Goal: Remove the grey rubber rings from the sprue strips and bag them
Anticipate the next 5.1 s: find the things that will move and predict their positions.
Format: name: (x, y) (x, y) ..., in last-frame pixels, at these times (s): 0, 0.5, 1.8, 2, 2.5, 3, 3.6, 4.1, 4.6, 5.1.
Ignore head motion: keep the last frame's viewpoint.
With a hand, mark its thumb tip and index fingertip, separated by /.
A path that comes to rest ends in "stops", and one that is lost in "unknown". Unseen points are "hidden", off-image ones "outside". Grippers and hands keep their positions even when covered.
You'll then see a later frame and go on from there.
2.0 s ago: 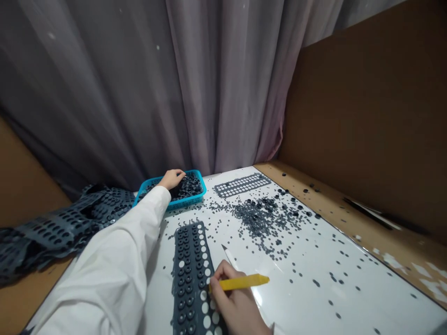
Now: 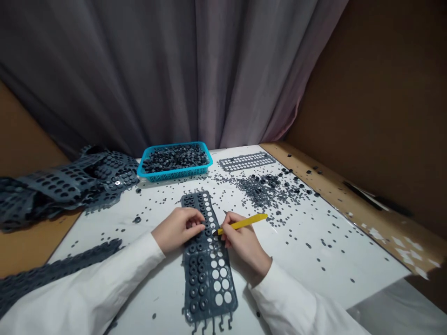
yellow craft knife: (242, 224) (235, 224) (237, 225) (237, 223) (236, 222) (235, 224) (245, 215) (232, 207) (226, 208) (233, 204)
left hand: (203, 223)/(204, 222) (206, 236)/(210, 233) (204, 204)/(202, 204) (202, 213)/(201, 211) (203, 220)/(201, 220) (208, 227)/(207, 230) (205, 215)/(205, 214) (206, 221)/(209, 221) (206, 217)/(206, 222) (201, 205)/(203, 205)
right hand: (223, 227)/(225, 231) (220, 226)/(223, 233) (221, 227)/(223, 232) (221, 223)/(223, 227) (219, 222)/(221, 227) (220, 223)/(222, 229) (224, 216)/(225, 219) (217, 210)/(220, 215) (215, 213)/(218, 216) (218, 207)/(221, 210)

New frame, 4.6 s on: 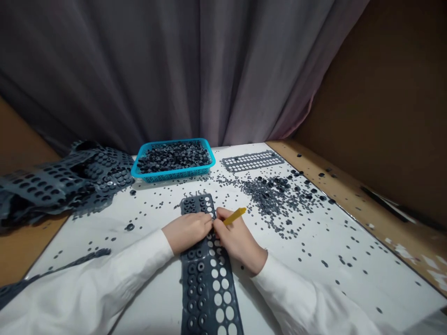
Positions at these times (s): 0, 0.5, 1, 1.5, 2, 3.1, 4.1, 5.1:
yellow craft knife: (231, 219) (240, 214) (232, 214) (233, 216) (235, 206) (227, 199) (228, 196) (238, 190)
grey rubber sprue strip with rings: (205, 254) (204, 254) (204, 254) (206, 253) (206, 252) (206, 250) (206, 249) (207, 242)
left hand: (208, 227)/(208, 231) (202, 213)/(204, 212) (207, 224)/(211, 221) (205, 203)/(205, 205) (206, 209)/(206, 208) (205, 200)/(206, 202) (207, 206)/(214, 206) (198, 187)/(202, 191)
right hand: (218, 223)/(221, 228) (221, 216)/(225, 221) (217, 216)/(220, 221) (218, 217)/(221, 224) (220, 208)/(222, 212) (214, 205)/(214, 209) (217, 199)/(220, 204) (222, 191)/(224, 196)

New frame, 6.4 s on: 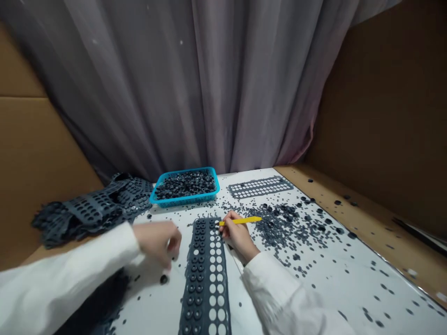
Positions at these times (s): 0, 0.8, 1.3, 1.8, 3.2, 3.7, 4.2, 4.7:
grey rubber ring: (164, 279) (202, 172) hidden hidden hidden hidden hidden hidden
left hand: (170, 261)/(176, 248) (209, 172)/(209, 168) (208, 204)/(209, 202) (207, 231)/(212, 225) (211, 227)/(217, 226) (212, 225)/(218, 225) (215, 225)/(217, 229) (213, 209)/(214, 208)

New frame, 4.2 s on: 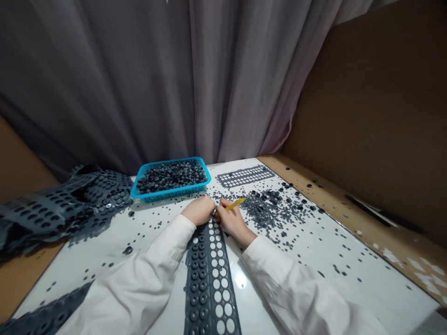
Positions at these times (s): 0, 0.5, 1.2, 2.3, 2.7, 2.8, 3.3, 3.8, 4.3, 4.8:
yellow craft knife: (232, 206) (236, 206) (235, 202) (238, 203) (241, 203) (245, 202) (272, 200) (273, 203) (252, 200) (249, 191)
small bunch of grey rubber rings: hidden hidden (211, 205) (212, 184) (223, 181) (227, 181) (237, 176) (237, 178) (229, 181) (168, 175)
left hand: (209, 214)/(211, 218) (207, 199)/(207, 198) (211, 210)/(217, 207) (214, 183)/(212, 181) (221, 178)/(223, 178) (224, 177)/(225, 178) (233, 182)/(230, 175) (232, 185)/(233, 178) (229, 179)/(232, 183) (175, 172)/(175, 170)
right hand: (219, 208)/(223, 213) (222, 205)/(223, 209) (222, 203)/(225, 207) (223, 198)/(224, 200) (229, 186)/(243, 189) (231, 186)/(246, 191) (247, 176)/(269, 182) (243, 179)/(267, 184) (234, 187)/(247, 190) (236, 180)/(247, 181)

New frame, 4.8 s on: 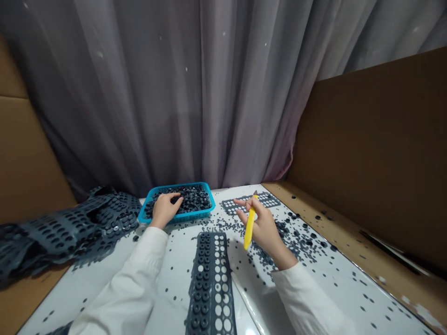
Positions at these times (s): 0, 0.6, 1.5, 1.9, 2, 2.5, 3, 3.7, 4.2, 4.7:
yellow craft knife: (251, 221) (235, 234) (229, 229) (231, 229) (231, 230) (233, 232) (229, 231) (232, 231) (233, 231) (230, 232)
left hand: (182, 197)/(182, 194) (182, 197)/(183, 192) (204, 236)/(210, 236) (209, 227)/(211, 230) (208, 218)/(210, 219) (205, 234)/(210, 232) (206, 241)/(212, 238) (207, 221)/(210, 219) (209, 215)/(210, 220) (211, 244)/(209, 243)
right hand: (239, 210)/(249, 212) (223, 229)/(217, 229) (217, 232)/(216, 237) (218, 231)/(216, 236) (218, 231)/(216, 236) (220, 233)/(217, 239) (219, 234)/(217, 243) (220, 233)/(217, 241) (220, 234)/(217, 242) (219, 235)/(218, 245)

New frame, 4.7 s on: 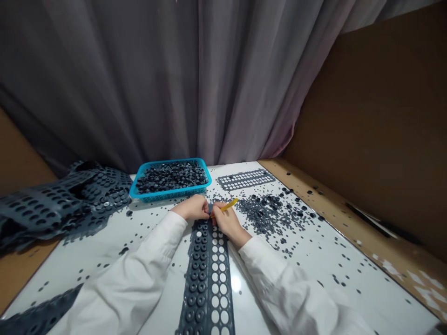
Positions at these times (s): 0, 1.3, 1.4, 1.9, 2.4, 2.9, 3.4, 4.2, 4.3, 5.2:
yellow craft knife: (226, 207) (229, 205) (229, 205) (228, 205) (231, 205) (235, 216) (239, 215) (237, 220) (236, 221) (237, 218)
left hand: (207, 217)/(206, 216) (211, 208)/(206, 215) (211, 207)/(205, 216) (211, 204)/(205, 214) (178, 172)/(179, 171) (180, 177)/(180, 166) (204, 224)/(206, 218) stops
right hand: (215, 209)/(214, 219) (216, 209)/(213, 217) (216, 210)/(213, 217) (216, 210)/(214, 218) (212, 212)/(210, 210) (211, 221)/(214, 222) (214, 217)/(215, 218) (212, 222)/(213, 223) stops

